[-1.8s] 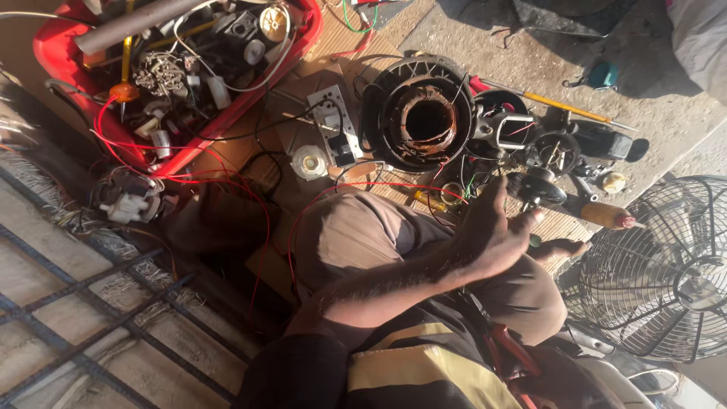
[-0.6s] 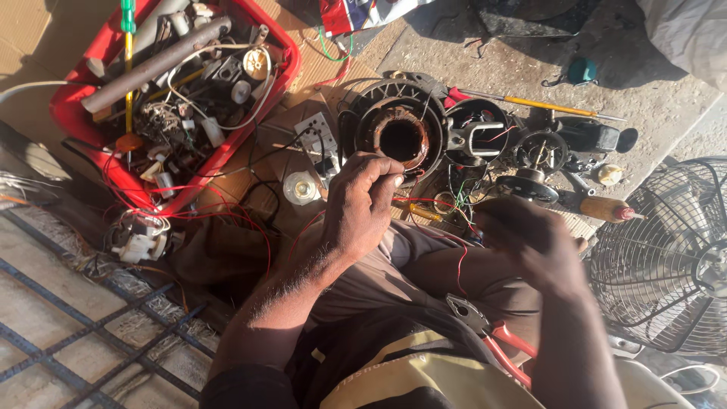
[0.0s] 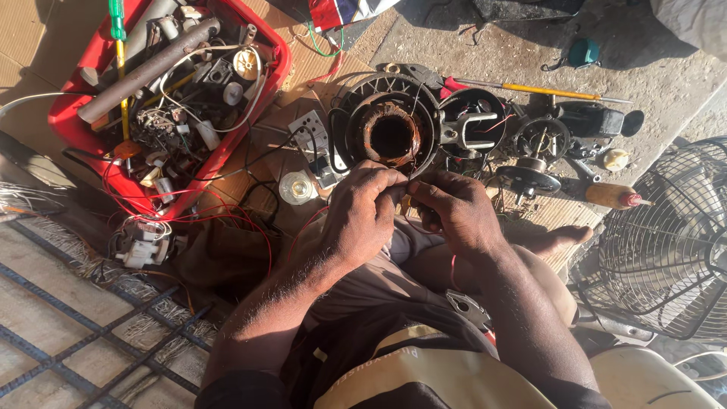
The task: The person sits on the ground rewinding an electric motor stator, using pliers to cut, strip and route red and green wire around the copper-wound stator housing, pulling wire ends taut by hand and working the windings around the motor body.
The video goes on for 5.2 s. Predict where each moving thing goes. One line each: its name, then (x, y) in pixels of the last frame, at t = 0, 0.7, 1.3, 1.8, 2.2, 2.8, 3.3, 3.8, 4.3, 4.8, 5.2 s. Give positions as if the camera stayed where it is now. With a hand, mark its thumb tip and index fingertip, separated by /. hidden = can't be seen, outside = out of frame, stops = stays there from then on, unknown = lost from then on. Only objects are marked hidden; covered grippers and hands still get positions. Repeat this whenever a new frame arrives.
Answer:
short red wire piece: (453, 268) (448, 280) (475, 263) (468, 258) (464, 263) (470, 274) (442, 274) (427, 286) (442, 283) (381, 244) (410, 283)
left hand: (385, 191)/(399, 178) (409, 210)/(413, 198) (436, 180)/(434, 175) (427, 180)/(429, 171) (430, 181)/(435, 170) (437, 196)/(432, 188) (398, 208)/(396, 197) (376, 204)/(370, 193) (361, 223)/(353, 215) (381, 202)/(391, 204) (380, 208)/(391, 197)
right hand: (418, 187)/(412, 190) (425, 210)/(425, 203) (441, 192)/(445, 184) (443, 182)/(439, 184) (439, 191)/(441, 186) (445, 211)/(446, 194) (424, 213)/(423, 200) (388, 210)/(385, 196) (423, 213)/(427, 201) (395, 272)/(391, 269) (379, 240)/(398, 214)

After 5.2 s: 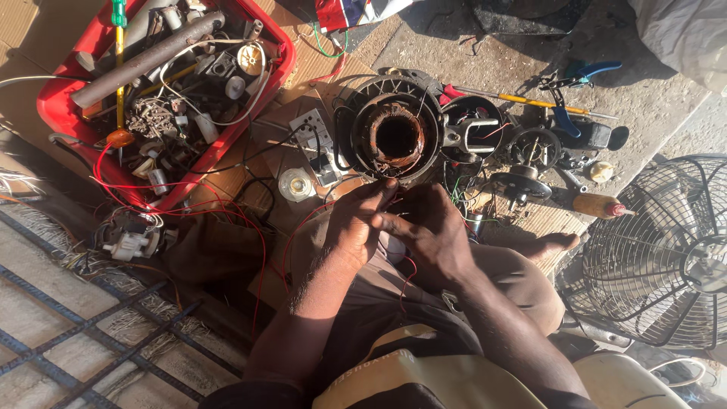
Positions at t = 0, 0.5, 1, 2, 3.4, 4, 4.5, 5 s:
short red wire piece: (411, 267) (406, 202) hidden hidden (534, 212) (540, 203) (478, 246) (400, 304)
left hand: (383, 193)/(393, 184) (389, 190)/(395, 186) (392, 188)/(400, 184) (397, 181)/(405, 181) (416, 186)/(419, 194) (417, 187)/(420, 191) (405, 192)/(415, 195) (390, 195)/(393, 197)
right hand: (384, 221)/(402, 197) (407, 209)/(411, 193) (421, 201)/(416, 189) (417, 190)/(413, 202) (433, 211)/(433, 205) (437, 198)/(435, 189) (611, 328)/(598, 319) (533, 379)/(535, 377)

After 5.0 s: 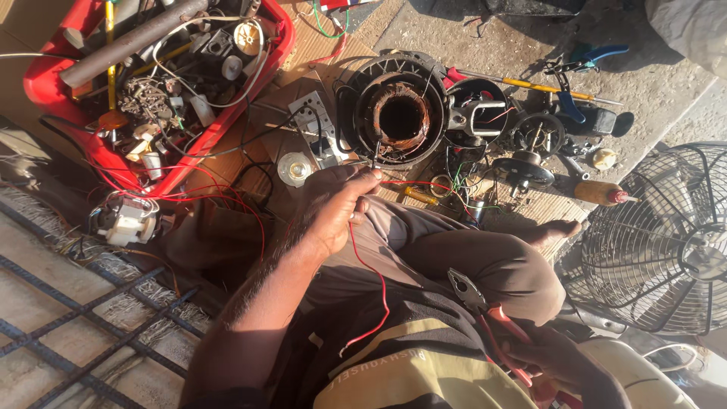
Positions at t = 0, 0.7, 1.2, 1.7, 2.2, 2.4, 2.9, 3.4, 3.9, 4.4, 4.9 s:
short red wire piece: (382, 282) (409, 244) (313, 125) (336, 83) (280, 75) (248, 62) (344, 65) (304, 73) (322, 51) (280, 69) (277, 71)
red-handled combination pliers: (490, 316) (490, 316) (490, 316) (490, 316) (490, 316) (490, 316) (490, 316) (486, 319) (503, 302) (394, 206) (385, 197)
left hand: (372, 174)/(376, 177) (373, 158)/(370, 168) (365, 145)/(360, 151) (364, 144)/(361, 148) (346, 135)/(343, 136) (338, 120)/(333, 122) (356, 160)/(355, 129) (355, 128)/(354, 121) (364, 115)/(361, 110) (355, 124)/(352, 122) (353, 123)/(360, 125)
right hand: (512, 356)/(515, 354) (516, 360)/(509, 351) (428, 196)/(429, 180) (378, 154)/(379, 139) (387, 154)/(391, 147) (388, 153)/(391, 147) (456, 204)/(463, 182) (521, 352)/(518, 339) (543, 354)/(517, 338) (406, 272)/(391, 249) (387, 268)/(377, 253)

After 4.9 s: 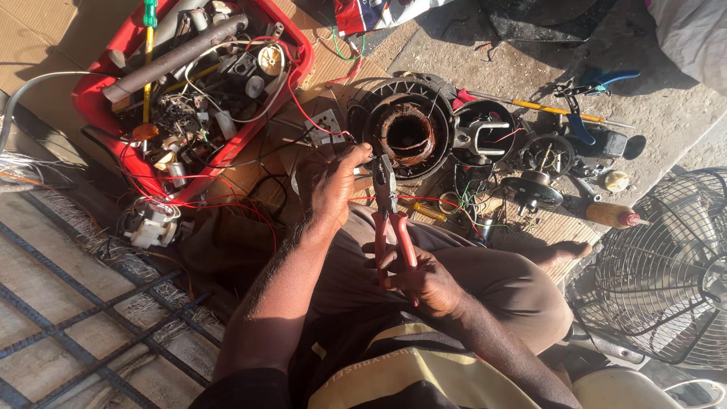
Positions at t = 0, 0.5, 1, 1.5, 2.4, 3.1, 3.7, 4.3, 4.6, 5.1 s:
short red wire piece: (294, 97) (284, 95) (273, 108) (266, 109) (264, 116) (267, 124) (271, 136) (292, 96) (298, 101) (310, 91)
red-handled combination pliers: (391, 218) (387, 215) (384, 219) (382, 220) (379, 224) (379, 226) (375, 227) (376, 228) (378, 227) (388, 219)
left hand: (363, 146)/(371, 147) (365, 148)/(368, 146) (366, 156)/(361, 151) (360, 158)/(349, 150) (359, 168)/(358, 157) (340, 158)/(342, 151) (347, 164)/(349, 164) (346, 172)/(342, 165) (353, 180)/(350, 164) (351, 142)/(337, 141)
right hand: (391, 287)/(382, 271) (387, 288)/(383, 281) (389, 297)/(370, 279) (386, 298)/(363, 273) (385, 306)/(379, 294) (391, 306)/(367, 282) (380, 307)/(380, 299) (390, 308)/(374, 292) (387, 306)/(389, 297) (393, 292)/(370, 260)

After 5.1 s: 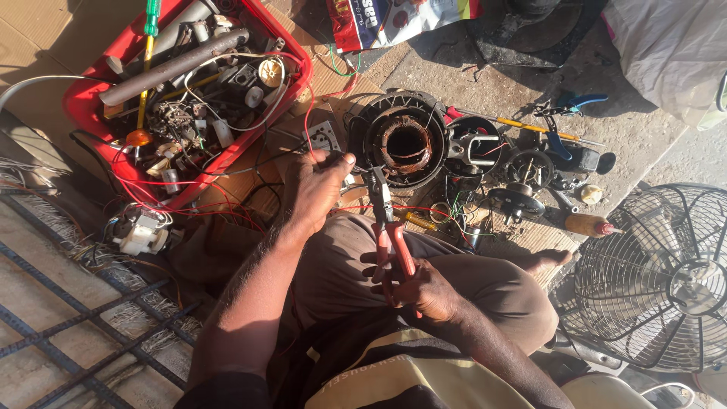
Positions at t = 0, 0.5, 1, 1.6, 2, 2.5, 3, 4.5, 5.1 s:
short red wire piece: (312, 105) (274, 122) (301, 96) (287, 105) (264, 134) (254, 212) (260, 216) hidden (274, 189)
red-handled combination pliers: (387, 226) (391, 223) (389, 225) (387, 224) (380, 225) (378, 227) (410, 249) hidden (481, 327)
blue-handled wire stripper: (557, 117) (557, 117) (557, 117) (557, 117) (557, 117) (557, 117) (557, 117) (581, 126) (463, 245)
left hand: (351, 153)/(336, 153) (362, 169)/(344, 164) (369, 172)/(367, 171) (359, 169)/(359, 164) (351, 168)/(343, 161) (349, 174)/(346, 169) (336, 181)/(334, 173) (378, 207)/(384, 208) (411, 257)/(410, 271)
right hand: (391, 298)/(368, 267) (393, 294)/(394, 288) (391, 290)/(387, 286) (396, 296)/(387, 285) (391, 302)/(389, 286) (392, 305)/(387, 293) (438, 300)/(420, 278) (618, 166)/(606, 159) (468, 275)/(456, 258)

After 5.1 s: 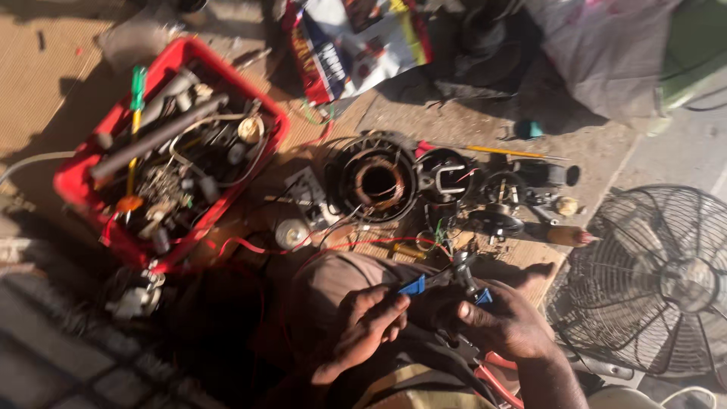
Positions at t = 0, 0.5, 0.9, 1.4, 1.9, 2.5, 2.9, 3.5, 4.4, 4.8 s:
short red wire piece: (250, 245) (250, 245) (257, 208) (269, 200) (351, 246) (439, 296) (439, 296) hidden hidden hidden
blue-handled wire stripper: (452, 279) (425, 260) (362, 260) (360, 256) (499, 257) (502, 330) (514, 361) (493, 364) stops
left hand: (401, 298)/(403, 312) (361, 278)/(355, 266) (332, 242)/(338, 231) (333, 236)/(335, 230) (444, 301)/(447, 282) (364, 220)/(356, 207) (361, 216)/(356, 205) (342, 200)/(332, 191) (334, 200)/(333, 202) (321, 197)/(321, 196)
right hand: (463, 310)/(450, 292) (426, 298)/(405, 269) (357, 307)/(358, 259) (350, 284)/(351, 273) (498, 270)/(500, 267) (480, 356)/(518, 301) (490, 386)/(528, 312) (361, 212)/(364, 195) (372, 209)/(369, 202) (374, 208)/(370, 202)

